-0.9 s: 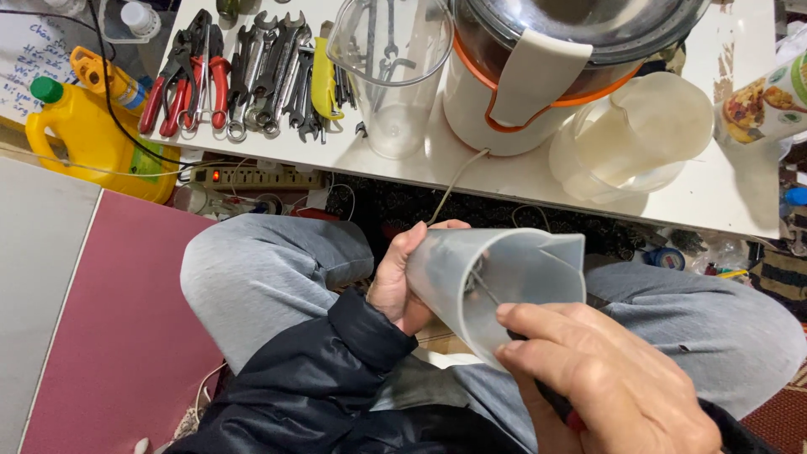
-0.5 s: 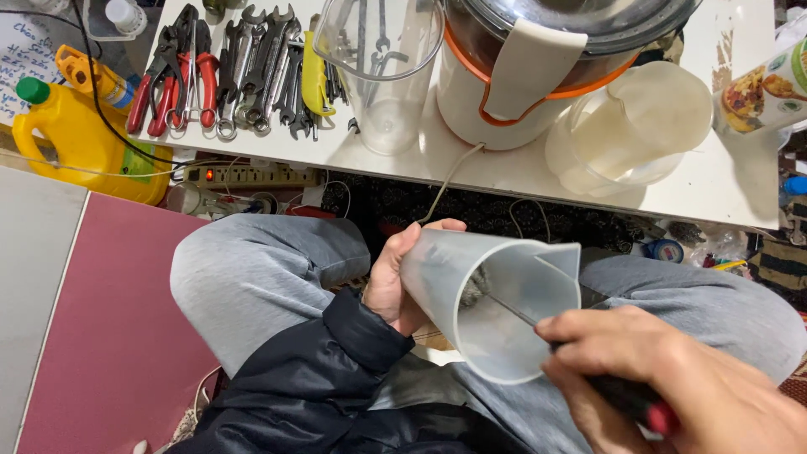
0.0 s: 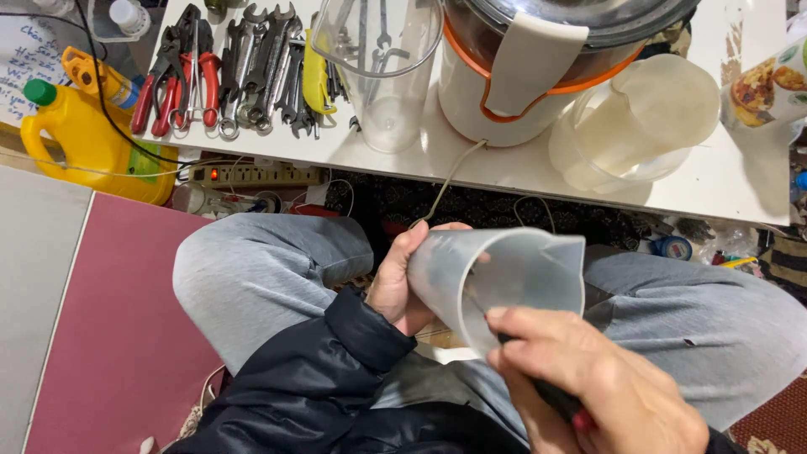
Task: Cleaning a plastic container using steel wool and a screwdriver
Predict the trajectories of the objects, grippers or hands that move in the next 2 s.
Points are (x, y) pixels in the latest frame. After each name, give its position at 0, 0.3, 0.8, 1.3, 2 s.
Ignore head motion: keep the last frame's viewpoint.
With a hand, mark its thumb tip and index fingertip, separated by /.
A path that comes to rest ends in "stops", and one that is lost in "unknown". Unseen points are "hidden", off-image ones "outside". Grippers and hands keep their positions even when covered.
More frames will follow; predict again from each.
translucent plastic pitcher: (492, 285) (497, 296) (488, 299) (474, 261) (476, 260)
red and black screwdriver: (530, 368) (578, 352) (674, 316) (681, 282) outside
gray steel wool scrubber: (449, 267) (462, 266) (490, 320) (516, 274) (587, 234)
left hand: (417, 226)/(465, 230) (415, 236)/(453, 227) (414, 227)/(451, 216) (404, 208)/(444, 207) (417, 212)/(457, 209)
right hand: (492, 352)/(516, 357) (532, 342)/(545, 340) (723, 320)/(737, 284) (746, 278)/(731, 274) outside

